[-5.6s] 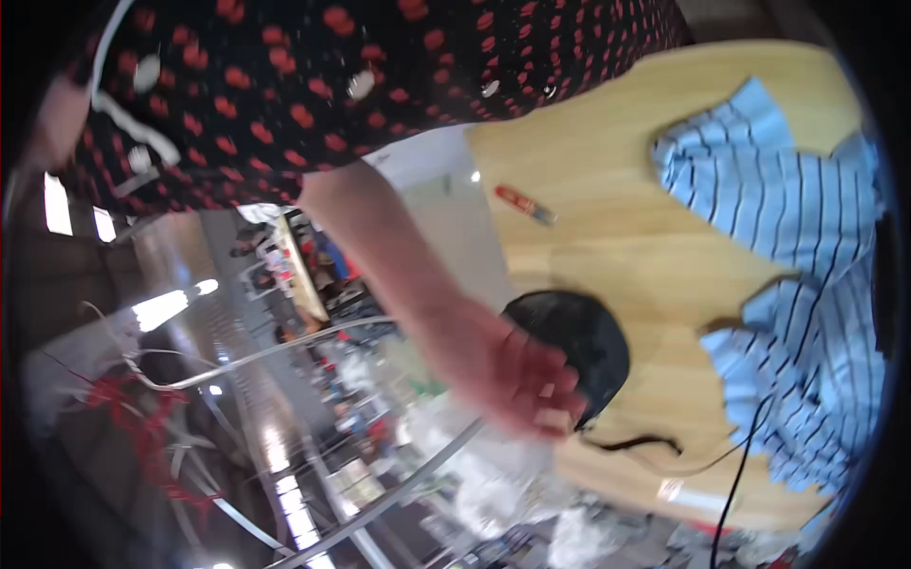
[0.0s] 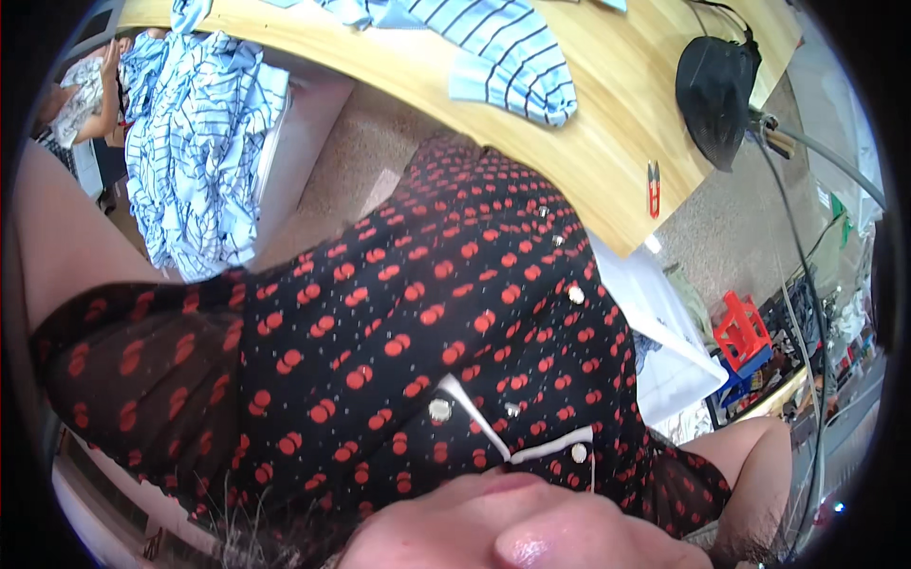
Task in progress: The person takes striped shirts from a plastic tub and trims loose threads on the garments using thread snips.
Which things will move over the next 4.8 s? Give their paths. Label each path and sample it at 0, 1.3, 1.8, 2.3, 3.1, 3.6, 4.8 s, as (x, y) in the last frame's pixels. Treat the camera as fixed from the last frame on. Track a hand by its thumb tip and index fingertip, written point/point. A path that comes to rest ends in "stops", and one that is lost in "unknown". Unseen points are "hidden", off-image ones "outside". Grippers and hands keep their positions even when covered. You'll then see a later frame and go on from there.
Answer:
black waist bag: (715, 100) (715, 100) (715, 100) (715, 100) (709, 95) (698, 104) (672, 57)

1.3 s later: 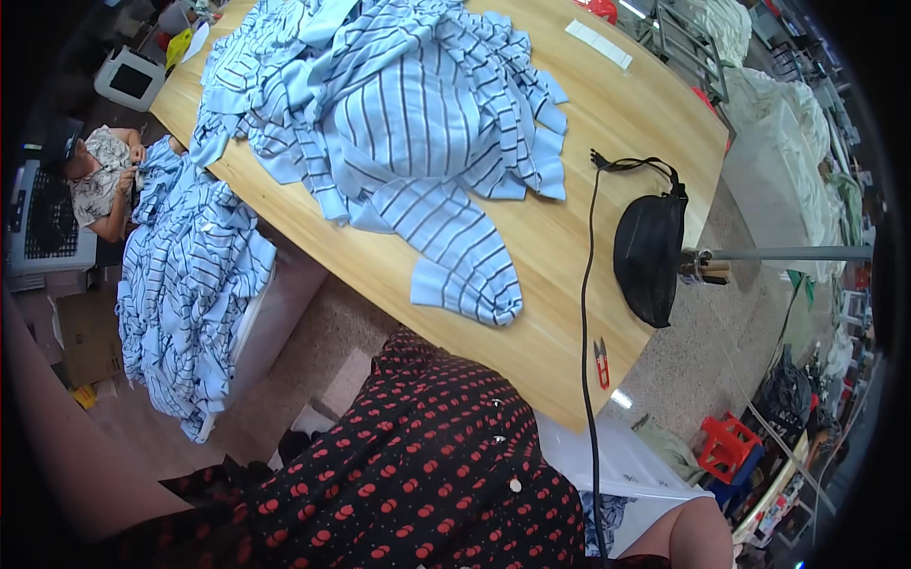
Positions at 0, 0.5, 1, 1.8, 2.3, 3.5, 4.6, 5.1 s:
red thread snips: (602, 363) (602, 363) (609, 343) (602, 350) (602, 350) (602, 350) (595, 353) (590, 359)
black waist bag: (649, 256) (649, 256) (649, 256) (650, 242) (641, 255) (613, 217) (649, 229) (643, 234)

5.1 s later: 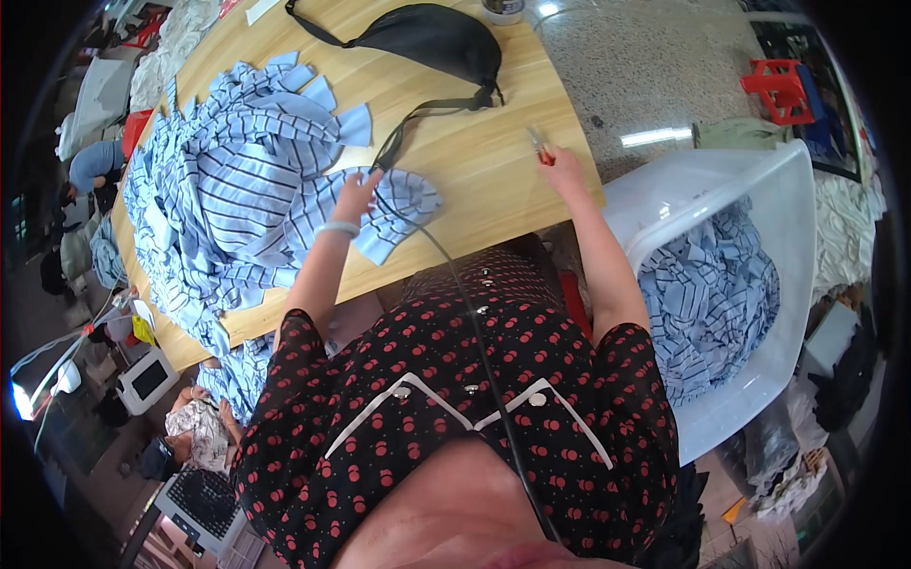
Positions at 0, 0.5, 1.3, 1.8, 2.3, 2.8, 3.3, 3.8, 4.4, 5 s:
red thread snips: (542, 149) (566, 224) (550, 232) (568, 261) (665, 316) (729, 346) (775, 360) (750, 366) (711, 316) (683, 334)
black waist bag: (438, 40) (434, 41) (441, 45) (418, 21) (319, 43) stops
blue striped shirt: hidden hidden hidden hidden hidden (733, 319) (787, 322) (759, 321) (747, 313) (688, 246)
left hand: (381, 172)/(364, 175) (419, 167)/(400, 166) (377, 111)/(393, 121) (371, 106)/(361, 88) (573, 173)/(590, 155) (584, 232)/(611, 223) (488, 235)/(520, 224) (495, 217)/(529, 204) (587, 275)/(615, 254) (681, 185)/(683, 211)
right hand: (543, 161)/(553, 163) (558, 236)/(562, 234) (539, 243)/(542, 237) (544, 273)/(549, 260) (640, 303)/(640, 292) (727, 340)/(728, 341) (772, 359)/(780, 361) (750, 355)/(743, 356) (694, 286)/(691, 276) (658, 301)/(662, 287)

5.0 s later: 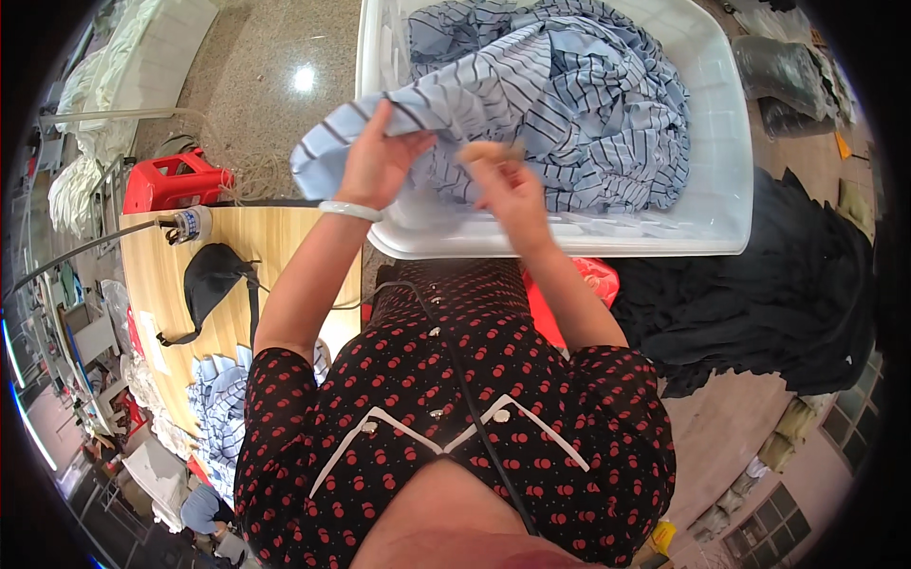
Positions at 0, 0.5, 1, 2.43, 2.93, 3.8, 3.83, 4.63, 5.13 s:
red thread snips: (512, 159) (543, 149) (568, 141) (504, 165) (471, 142) (385, 157) (382, 158) (335, 202) (335, 202)
blue striped shirt: (441, 114) (446, 99) (403, 166) (423, 164) (367, 143) (353, 223) (350, 225) (343, 242) (354, 241)
left hand: (383, 101)/(418, 102) (320, 92)/(416, 52) (254, 139)/(277, 117) (368, 125)/(388, 143) (245, 110)/(270, 92) (291, 287)/(314, 262) (282, 290)/(303, 261) (302, 239)/(320, 220) (302, 238)/(316, 218)
right hand: (473, 171)/(469, 157) (492, 133)/(509, 115) (536, 149)/(540, 138) (485, 189)/(481, 179) (448, 179)/(440, 169) (389, 163)/(364, 144) (377, 164)/(359, 149) (339, 220)/(322, 194) (339, 221)/(327, 200)

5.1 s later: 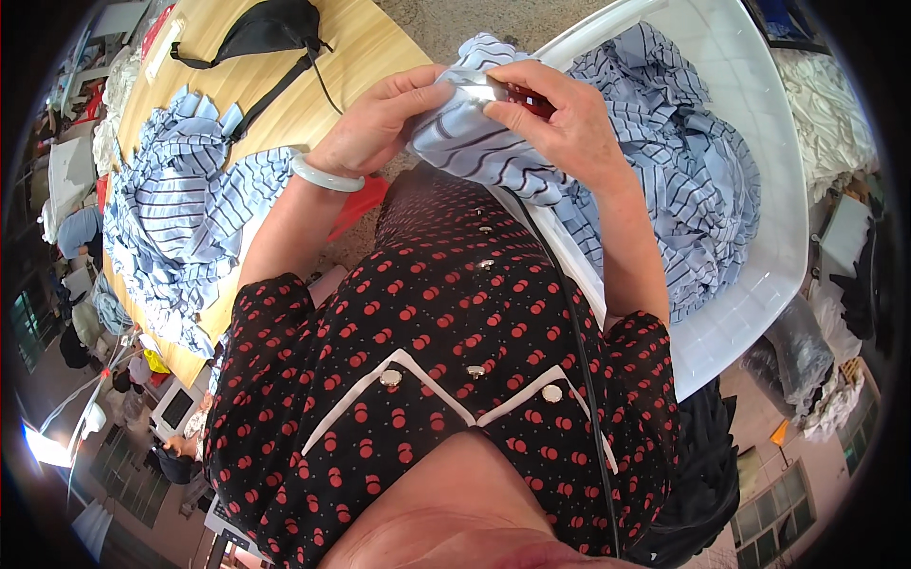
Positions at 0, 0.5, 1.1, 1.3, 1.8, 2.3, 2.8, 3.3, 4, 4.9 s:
red thread snips: (510, 94) (519, 92) (566, 65) (557, 57) (501, 90) (507, 88) (515, 100) (553, 69) (514, 92) (505, 89)
blue striped shirt: (481, 135) (489, 133) (500, 123) (489, 128) (476, 134) (476, 129) (485, 132) (493, 123) (481, 133) (481, 136)
left hand: (441, 84)/(469, 81) (448, 82)/(477, 81) (442, 89)/(475, 103) (423, 91)/(455, 97) (430, 82)/(454, 89) (434, 78)/(456, 85) (461, 72)/(479, 84) (437, 82)/(464, 87) (448, 74)/(474, 81) (465, 75)/(486, 86)
right hand: (496, 112)/(502, 83) (505, 110)/(511, 82) (523, 84)/(531, 48) (519, 73)/(529, 38) (489, 109)/(497, 78) (497, 105)/(503, 81) (483, 108)/(494, 63) (516, 72)/(525, 44) (502, 114)/(513, 83) (489, 105)/(506, 59)

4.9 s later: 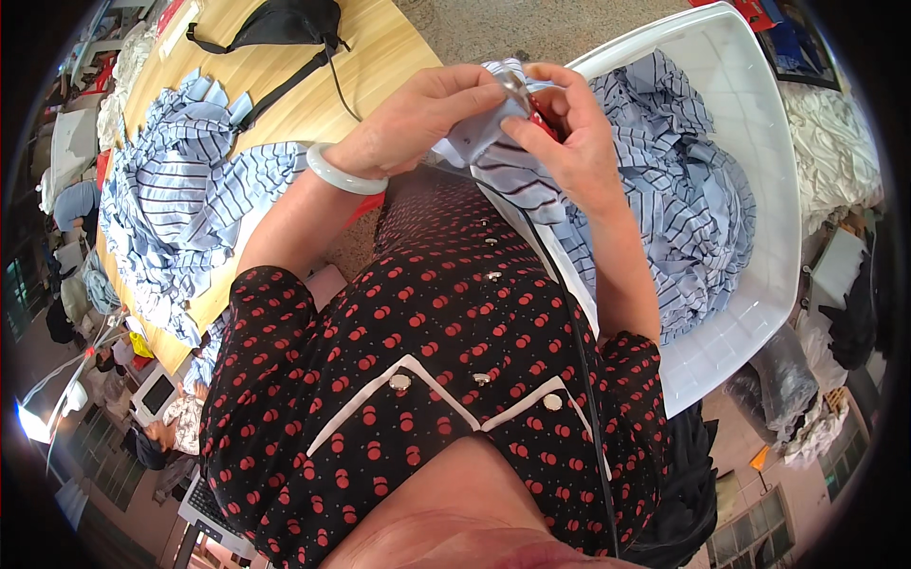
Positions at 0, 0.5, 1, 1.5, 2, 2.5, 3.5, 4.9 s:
red thread snips: (530, 107) (595, 46) (519, 95) (518, 98) (542, 79) (532, 109) (527, 111) (584, 165)
blue striped shirt: (503, 149) (507, 132) (485, 139) (493, 144) (502, 142) (494, 148) (503, 151) (523, 119)
left hand: (494, 90)/(512, 102) (448, 79)/(480, 83) (452, 74)/(465, 89) (461, 76)/(475, 95) (469, 80)/(479, 97) (477, 97)/(482, 113) (479, 106)/(497, 109) (555, 128)/(570, 107)
right hand: (513, 120)/(532, 78) (546, 65)/(559, 31) (512, 112)/(529, 78) (510, 121)/(522, 89) (520, 100)/(535, 72) (496, 112)/(509, 67) (515, 130)/(534, 100) (586, 138)/(590, 128)

